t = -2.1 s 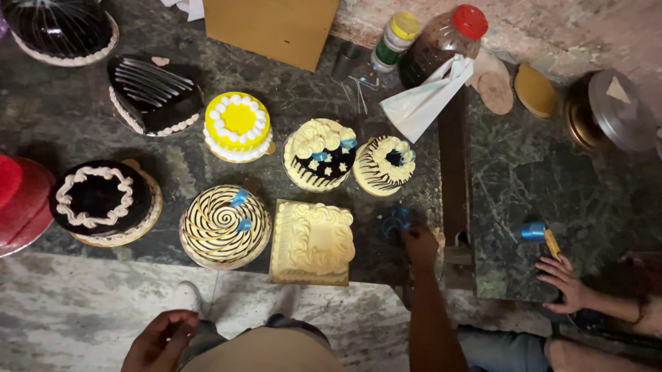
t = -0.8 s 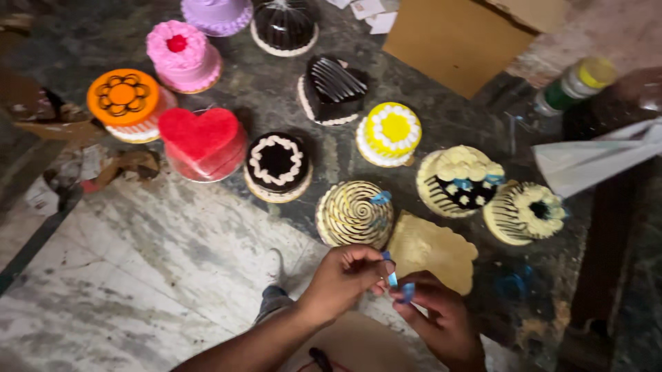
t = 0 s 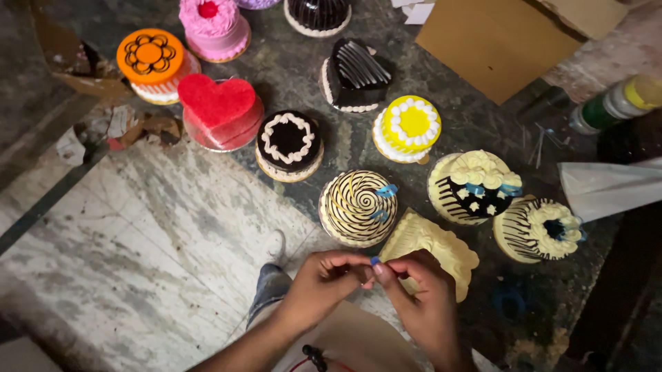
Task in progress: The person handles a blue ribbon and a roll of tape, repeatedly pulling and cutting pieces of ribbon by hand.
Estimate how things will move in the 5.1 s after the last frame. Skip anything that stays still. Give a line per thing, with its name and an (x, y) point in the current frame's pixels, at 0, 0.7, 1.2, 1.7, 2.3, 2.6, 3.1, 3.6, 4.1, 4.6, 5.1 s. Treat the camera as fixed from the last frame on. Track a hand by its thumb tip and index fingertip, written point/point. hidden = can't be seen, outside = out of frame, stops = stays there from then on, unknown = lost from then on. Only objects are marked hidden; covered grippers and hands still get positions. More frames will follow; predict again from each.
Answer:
blue ribbon piece: (374, 261) (316, 217) (302, 166) (291, 126) hidden hidden hidden (302, 130) (297, 120) stops
left hand: (365, 273)/(375, 268) (301, 213)/(304, 213) (234, 199)/(240, 200) (204, 204)/(212, 205) (235, 216)/(241, 214) (230, 218)/(238, 216) (228, 213)/(237, 214) (230, 215)/(238, 215) (250, 223)/(256, 219) (294, 219)/(296, 221) (324, 239)/(327, 238)
right hand: (378, 270)/(383, 269) (324, 232)/(326, 228) (296, 127)/(298, 123) (296, 128)/(295, 121) (296, 127)/(294, 121) (298, 130)/(297, 125) (296, 133)/(297, 128) (296, 134)/(296, 126) (430, 157)/(436, 141) (569, 348)/(577, 364) (522, 310)/(523, 314)

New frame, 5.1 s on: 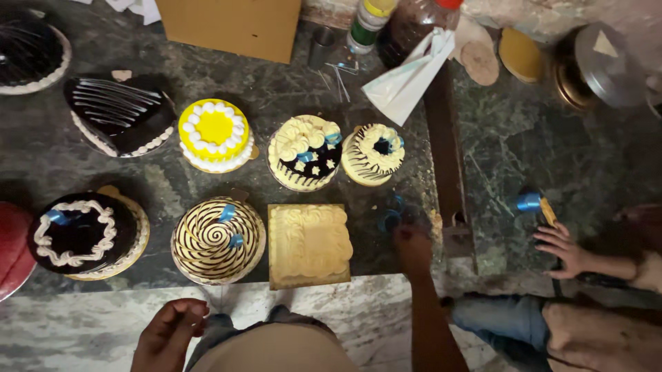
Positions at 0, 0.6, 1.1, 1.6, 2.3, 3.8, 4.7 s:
blue ribbon piece: hidden hidden (432, 207) (261, 284) (193, 311) (125, 331) (119, 232)
left hand: (196, 311)/(200, 306) (204, 307)/(210, 302) (234, 302)/(235, 283) (232, 303)/(240, 293) (171, 337)/(184, 320) (105, 352)/(107, 338) outside
right hand: (396, 231)/(399, 232) (389, 231)/(395, 232) (424, 231)/(418, 227) (271, 308)/(265, 302) (195, 323)/(197, 315) (111, 350)/(111, 340) (112, 252)/(108, 249)

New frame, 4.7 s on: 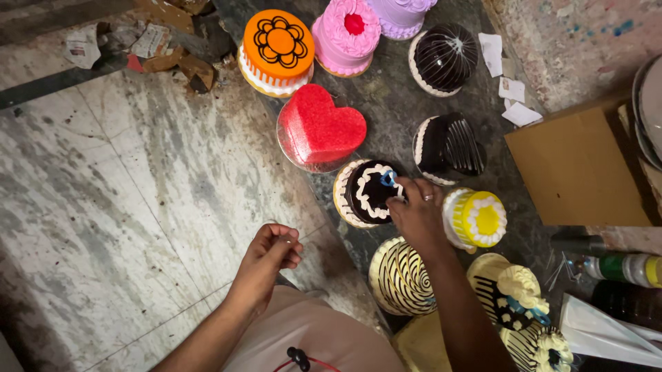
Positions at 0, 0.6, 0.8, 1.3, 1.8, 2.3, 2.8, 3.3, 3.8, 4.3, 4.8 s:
blue ribbon piece: hidden hidden hidden hidden hidden hidden hidden outside outside outside (516, 369)
left hand: (289, 239)/(293, 236) (296, 238)/(300, 238) (310, 238)/(311, 242) (342, 260)/(346, 260) (372, 278)/(368, 272) (390, 314)/(387, 313) (418, 337)/(418, 334) outside outside outside (502, 363)/(503, 358)
right hand: (390, 207)/(391, 203) (401, 208)/(402, 198) (467, 237)/(470, 225) (511, 357)/(521, 345) outside outside outside outside outside outside outside

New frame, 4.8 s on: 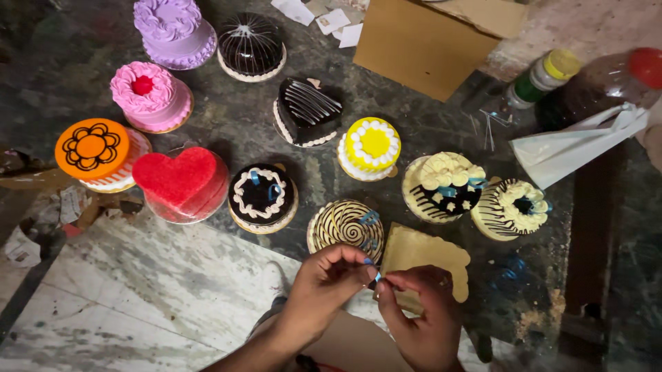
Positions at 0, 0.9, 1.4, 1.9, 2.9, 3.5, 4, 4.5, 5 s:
blue ribbon piece: (374, 272) (359, 255) (372, 192) (378, 166) (386, 129) stops
blue ribbon piece: hidden hidden hidden hidden hidden hidden hidden (485, 284) (422, 280)
left hand: (369, 273)/(369, 268) (354, 261)/(360, 258) (303, 253)/(306, 252) (208, 270)/(210, 265) (204, 279)/(206, 279) (257, 250)/(262, 251) (281, 259)/(290, 263) (436, 287)/(440, 276) (399, 265)/(409, 258)
right hand: (381, 286)/(391, 277) (365, 266)/(372, 253) (387, 208)/(389, 203) (400, 144)/(404, 141) (391, 137)/(398, 130) (525, 301)/(532, 304) (501, 298)/(508, 307) (466, 308)/(467, 299) (435, 303)/(432, 298)

